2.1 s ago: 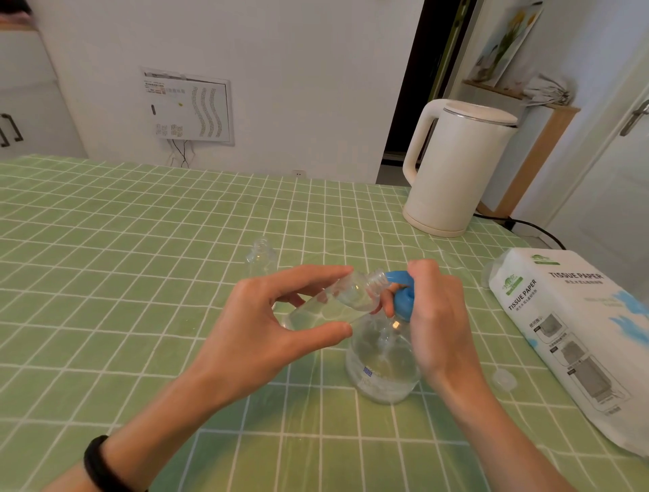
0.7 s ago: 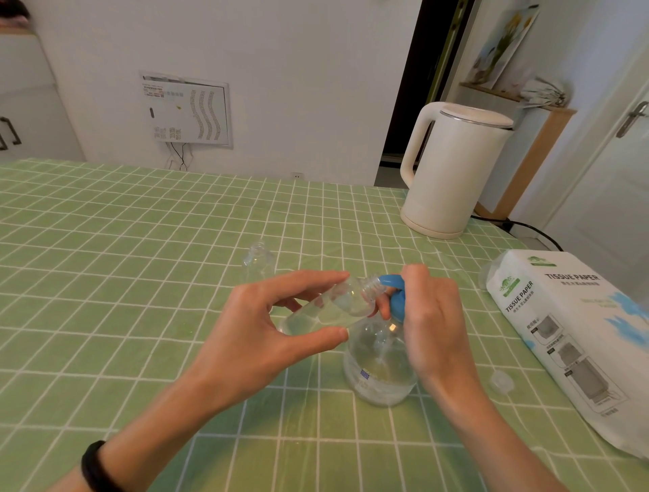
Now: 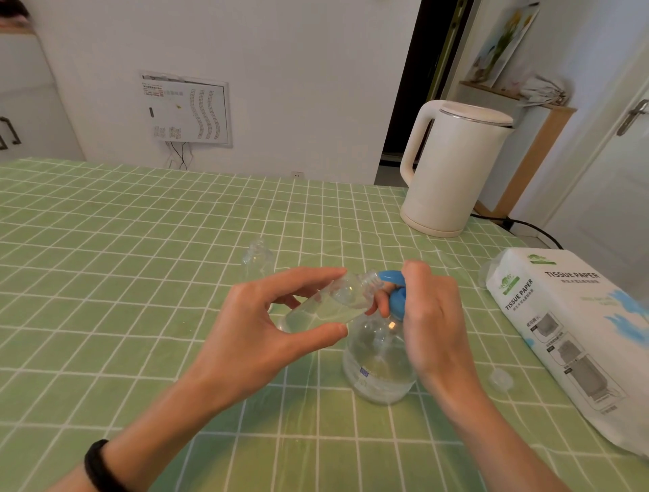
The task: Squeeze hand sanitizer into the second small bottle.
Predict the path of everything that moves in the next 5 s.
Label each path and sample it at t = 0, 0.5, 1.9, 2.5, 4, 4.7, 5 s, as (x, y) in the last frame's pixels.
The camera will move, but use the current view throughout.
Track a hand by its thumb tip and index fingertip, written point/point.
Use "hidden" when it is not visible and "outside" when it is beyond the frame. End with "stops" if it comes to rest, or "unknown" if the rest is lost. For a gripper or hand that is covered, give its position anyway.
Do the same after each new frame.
right hand: (405, 267)/(384, 321) (404, 269)/(388, 323) (409, 258)/(387, 323) (408, 261)/(391, 324) (408, 262)/(388, 322) (405, 269)/(386, 322) (412, 253)/(385, 322)

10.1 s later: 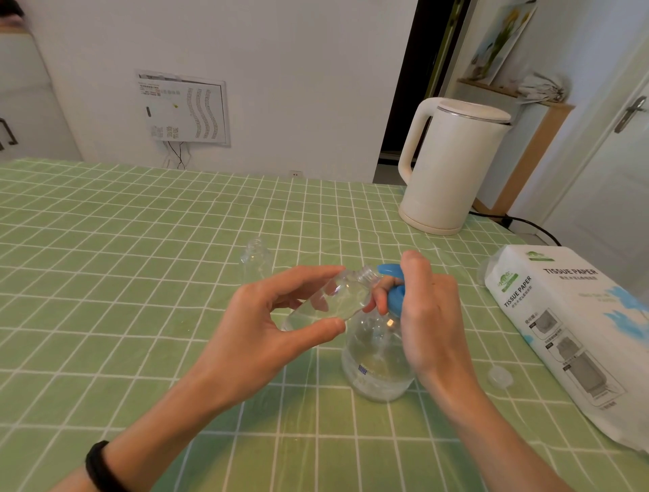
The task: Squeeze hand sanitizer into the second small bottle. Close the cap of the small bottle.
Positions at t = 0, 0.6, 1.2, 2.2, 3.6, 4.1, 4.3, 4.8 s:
clear sanitizer bottle with blue pump: (380, 343) (381, 342) (379, 335) (377, 307) stops
small clear plastic bottle: (329, 301) (328, 302) (332, 312) (293, 366) (276, 412) (281, 422) stops
small translucent white cap: hidden hidden (469, 382) (469, 382) (345, 390) (337, 409) stops
left hand: (341, 321)/(342, 265) (341, 321)/(342, 265) (339, 333)/(339, 277) (307, 392)/(296, 329) (296, 449)/(299, 362) (303, 463)/(312, 378) stops
right hand: (405, 257)/(385, 319) (411, 250)/(385, 320) (422, 245)/(375, 310) (402, 266)/(392, 268) (344, 389)/(344, 361) (334, 421)/(337, 378) (339, 412)/(332, 360) (343, 413)/(335, 361)

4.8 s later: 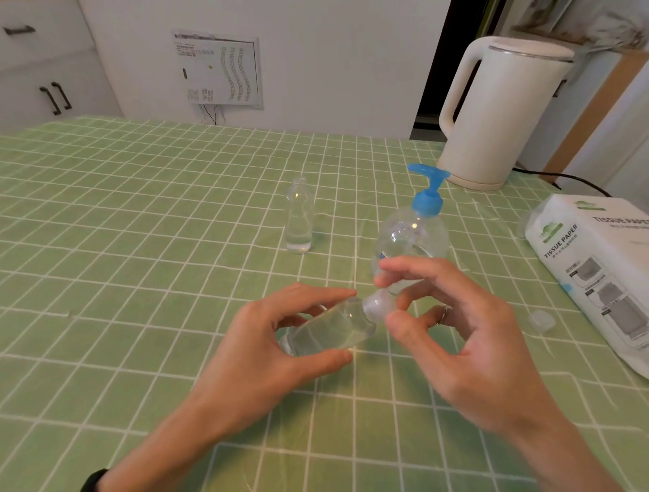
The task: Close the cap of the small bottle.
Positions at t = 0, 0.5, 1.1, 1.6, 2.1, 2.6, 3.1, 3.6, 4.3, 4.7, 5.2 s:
small clear plastic bottle: (328, 329) (327, 329) (328, 332) (328, 332) (278, 272) (221, 254) stops
small clear plastic bottle: (299, 216) (299, 216) (299, 216) (299, 216) (299, 216) (299, 216) (299, 216) (299, 216) (336, 265) (334, 310) (338, 329)
small translucent white cap: (379, 305) (379, 306) (380, 311) (381, 311) (287, 232) (211, 213) stops
small translucent white cap: (542, 321) (542, 321) (542, 321) (542, 321) (535, 320) (530, 320) (480, 271) (479, 261) (455, 260) (423, 279) (402, 305)
left hand: (349, 359)/(356, 292) (349, 357)/(355, 292) (351, 362)/(357, 296) (353, 363)/(354, 295) (288, 299)/(284, 239) (232, 263)/(218, 216) (301, 258)/(264, 182) (322, 237)/(284, 197) (347, 292)/(333, 250) (347, 341)/(341, 286) (353, 363)/(353, 306)
right hand: (384, 314)/(379, 271) (385, 312)/(376, 283) (378, 319)/(370, 300) (370, 326)/(371, 309) (473, 282)/(473, 266) (524, 322)/(506, 307) (468, 270)/(468, 261) (466, 263)/(468, 249) (446, 274)/(452, 247) (422, 290)/(420, 259) (396, 318)/(392, 285)

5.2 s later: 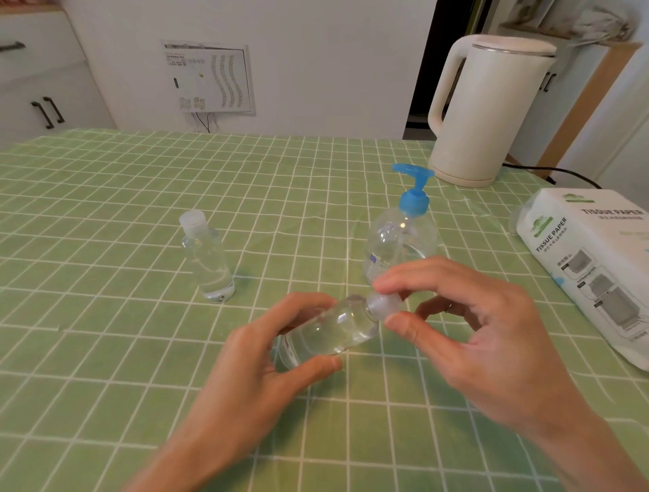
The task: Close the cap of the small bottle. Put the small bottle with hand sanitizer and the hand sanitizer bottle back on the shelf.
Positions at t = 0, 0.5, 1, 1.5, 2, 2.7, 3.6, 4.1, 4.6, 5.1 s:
small clear plastic bottle: (209, 262) (209, 262) (209, 262) (209, 262) (209, 262) (209, 262) (209, 262) (209, 262) (221, 270) (237, 287)
small clear plastic bottle: (328, 332) (326, 333) (327, 335) (325, 335) (324, 336) (320, 336) (269, 284) (268, 285) (268, 285) (274, 284)
small translucent white cap: (193, 222) (193, 222) (193, 222) (193, 222) (193, 222) (193, 222) (193, 222) (193, 222) (210, 230) (232, 246)
small translucent white cap: (384, 305) (383, 305) (382, 309) (381, 308) (380, 308) (376, 317) (266, 243) (265, 243) (265, 243) (272, 244)
left hand: (343, 365)/(341, 309) (342, 367)/(340, 310) (343, 368)/(340, 312) (347, 368)/(338, 313) (341, 371)/(338, 314) (331, 371)/(326, 320) (278, 309)/(273, 274) (245, 297)/(152, 226) (256, 325)/(239, 242) (282, 321)/(283, 277)
right hand: (383, 319)/(378, 285) (388, 314)/(371, 267) (383, 320)/(371, 273) (378, 328)/(366, 283) (377, 328)/(366, 296) (361, 333)/(361, 316) (419, 272)/(410, 261) (423, 264)/(436, 250) (371, 302)/(439, 227) (362, 273)/(413, 227)

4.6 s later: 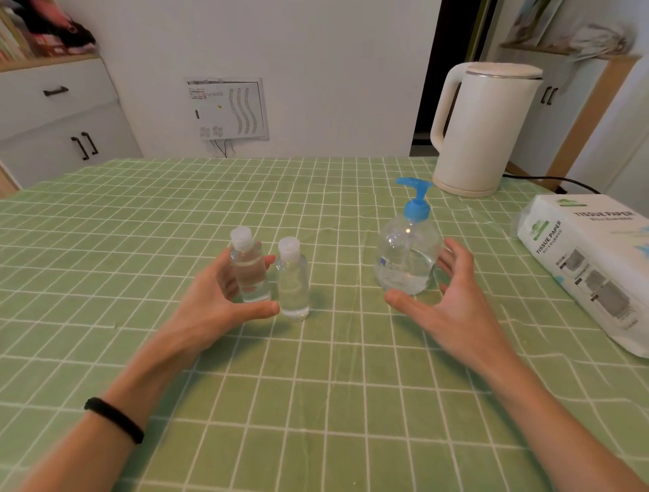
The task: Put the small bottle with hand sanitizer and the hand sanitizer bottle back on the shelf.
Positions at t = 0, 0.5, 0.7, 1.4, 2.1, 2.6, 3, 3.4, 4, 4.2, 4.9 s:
clear sanitizer bottle with blue pump: (409, 244) (408, 241) (407, 243) (437, 409) outside hidden hidden hidden hidden hidden hidden
small clear plastic bottle: (250, 273) (264, 287) (265, 289) outside hidden hidden hidden hidden hidden hidden hidden
small clear plastic bottle: (292, 284) (297, 282) (297, 284) (259, 472) hidden hidden hidden hidden hidden hidden hidden
small translucent white cap: (241, 238) (260, 252) (260, 253) (162, 408) hidden hidden hidden hidden hidden hidden hidden
small translucent white cap: (289, 248) (295, 248) (295, 249) (232, 384) hidden hidden hidden hidden hidden hidden hidden
left hand: (282, 319)/(265, 249) (304, 316)/(304, 279) (301, 313)/(302, 284) outside/(270, 423) unknown
right hand: (382, 296)/(441, 231) (373, 274)/(417, 233) (373, 270)/(418, 232) (436, 440)/(392, 387) unknown

